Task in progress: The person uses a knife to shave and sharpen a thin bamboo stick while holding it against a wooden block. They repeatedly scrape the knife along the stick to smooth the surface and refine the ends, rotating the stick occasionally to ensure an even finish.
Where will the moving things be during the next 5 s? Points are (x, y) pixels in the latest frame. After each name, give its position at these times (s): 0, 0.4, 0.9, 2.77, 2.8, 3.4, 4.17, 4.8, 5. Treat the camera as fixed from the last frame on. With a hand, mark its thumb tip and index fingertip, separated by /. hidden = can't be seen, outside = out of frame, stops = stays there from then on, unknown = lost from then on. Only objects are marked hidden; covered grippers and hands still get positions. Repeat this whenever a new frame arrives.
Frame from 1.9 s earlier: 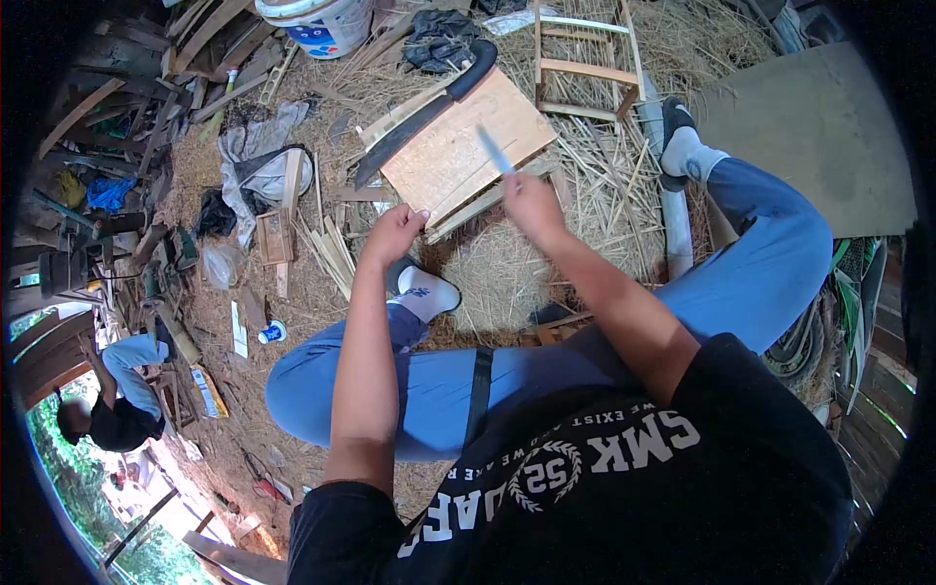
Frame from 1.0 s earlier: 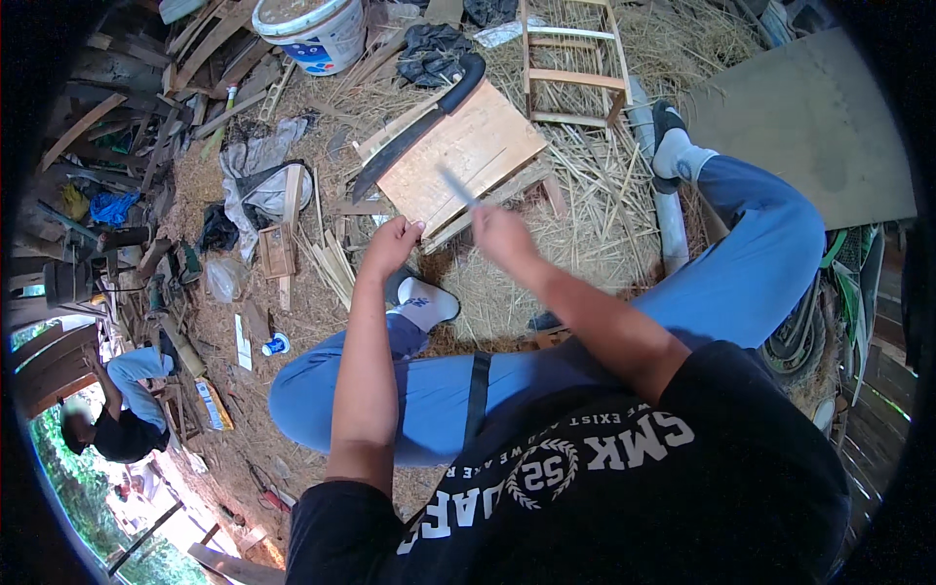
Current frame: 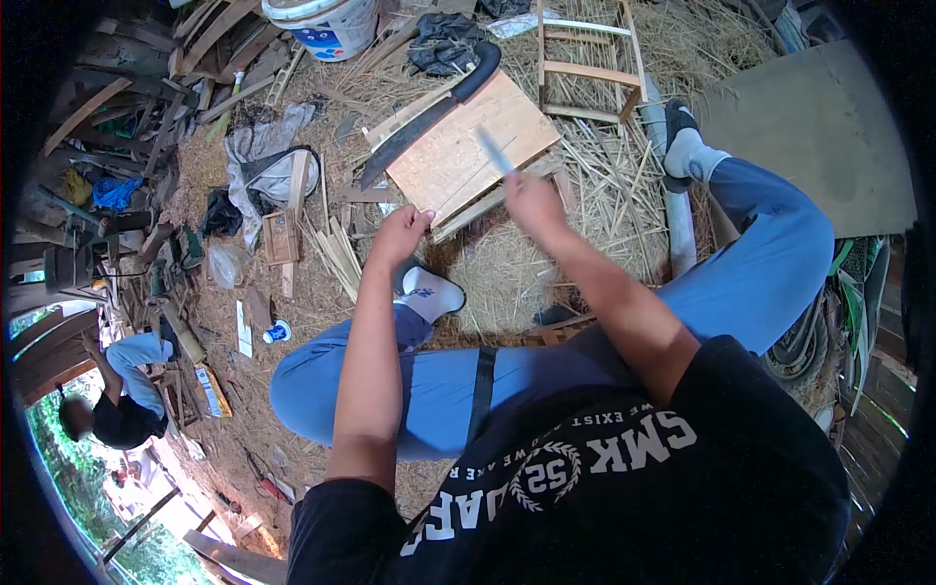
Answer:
small steel knife: (499, 158) (495, 162) (487, 173) (492, 164) (491, 163) (481, 185) (475, 183) (500, 154) (507, 147)
right hand: (510, 172)/(510, 192) (505, 180)/(504, 195) (499, 191)/(504, 204) (501, 184)/(515, 198) (506, 177)/(518, 193) (511, 175)/(528, 190) (496, 183)/(515, 198) (512, 166)/(526, 186) (511, 167)/(526, 186)

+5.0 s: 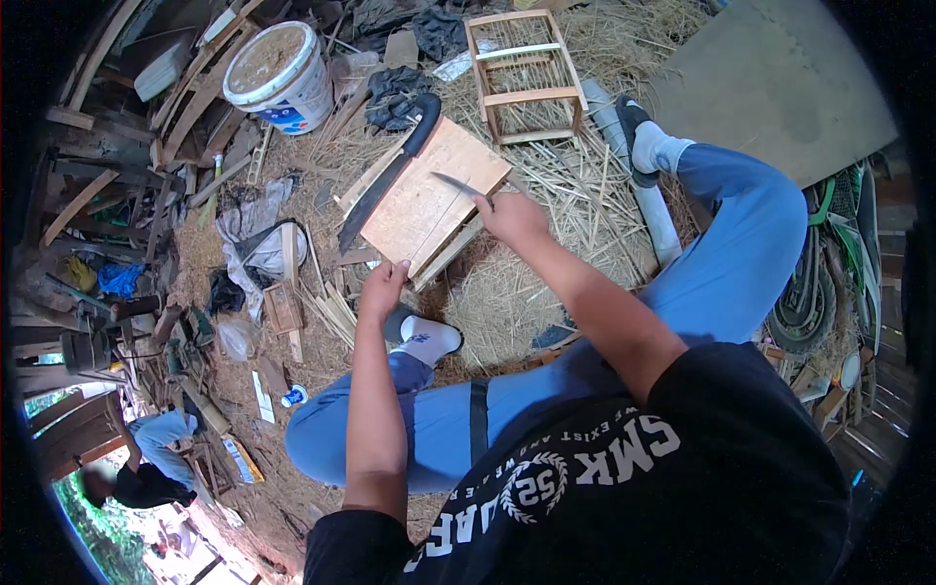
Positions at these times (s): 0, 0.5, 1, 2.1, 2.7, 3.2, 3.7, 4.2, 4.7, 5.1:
small steel knife: (465, 189) (455, 203) (449, 229) (448, 218) (467, 181) (466, 188) (471, 182) (464, 191) stops
right hand: (472, 206)/(493, 220) (471, 212)/(493, 224) (469, 220)/(492, 230) (467, 225)/(490, 234) (474, 200)/(497, 210) (472, 207)/(491, 221) (477, 207)/(497, 221) (473, 200)/(492, 215) (469, 213)/(491, 224) (469, 207)/(493, 218)

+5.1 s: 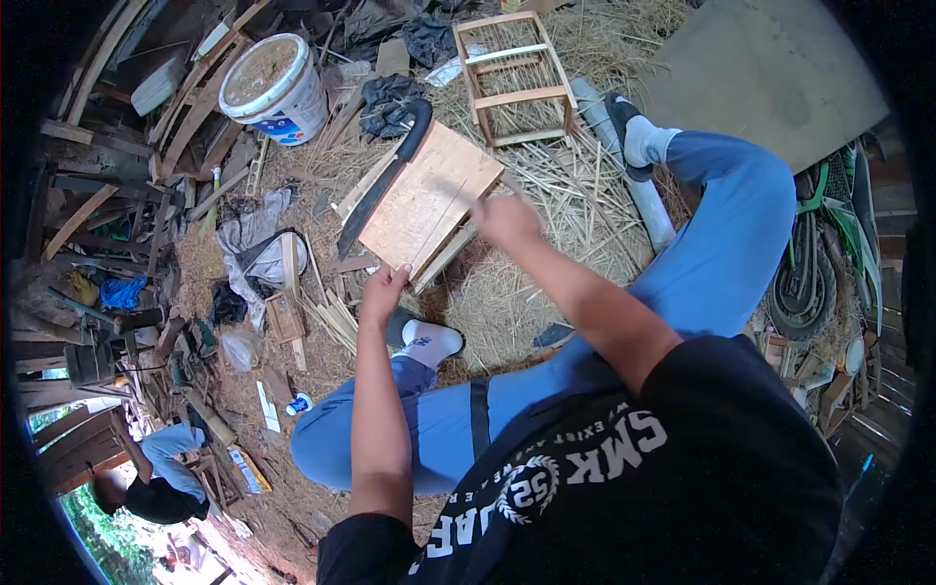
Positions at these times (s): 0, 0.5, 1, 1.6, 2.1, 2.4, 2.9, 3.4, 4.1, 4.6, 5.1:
small steel knife: (461, 195) (473, 180) (460, 192) (443, 234) (440, 231) (466, 186) (470, 182) (461, 198) (456, 197) (447, 225) (445, 222)
right hand: (465, 209)/(489, 218) (470, 206)/(490, 220) (472, 199)/(490, 223) (464, 226)/(487, 233) (460, 224)/(485, 235) (471, 208)/(495, 219) (477, 204)/(498, 217) (472, 209)/(493, 219) (470, 207)/(492, 220) (464, 232)/(488, 236) (461, 226)/(487, 231)

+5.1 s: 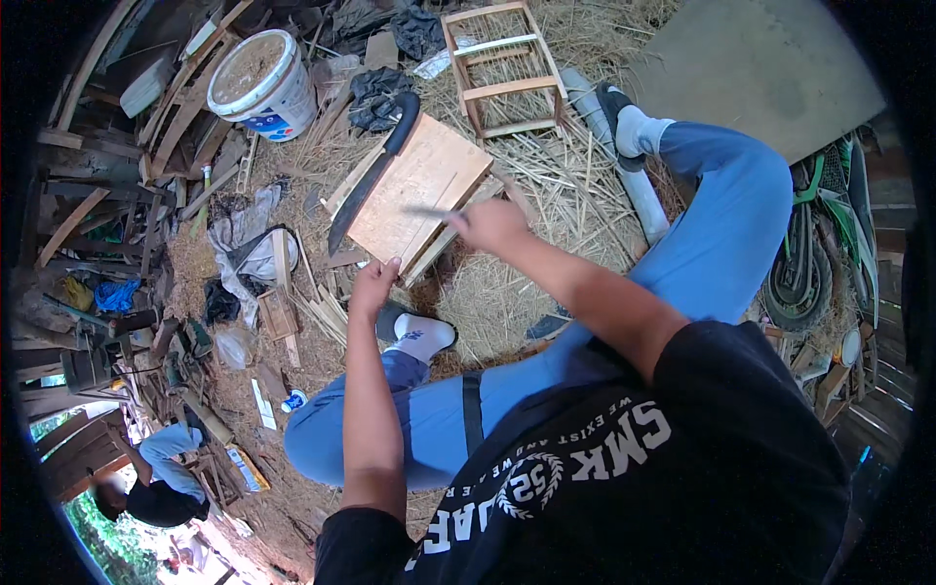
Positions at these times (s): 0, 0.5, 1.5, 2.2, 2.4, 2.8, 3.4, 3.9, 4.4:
small steel knife: (436, 214) (444, 201) (442, 201) (438, 213) (434, 214) (453, 186) (456, 178) (452, 179) (447, 193)
right hand: (452, 217)/(479, 222) (458, 207)/(483, 219) (455, 204)/(479, 216) (454, 220)/(480, 223) (453, 211)/(477, 218) (465, 201)/(488, 213) (465, 197)/(488, 206) (462, 192)/(484, 202) (461, 202)/(486, 213)

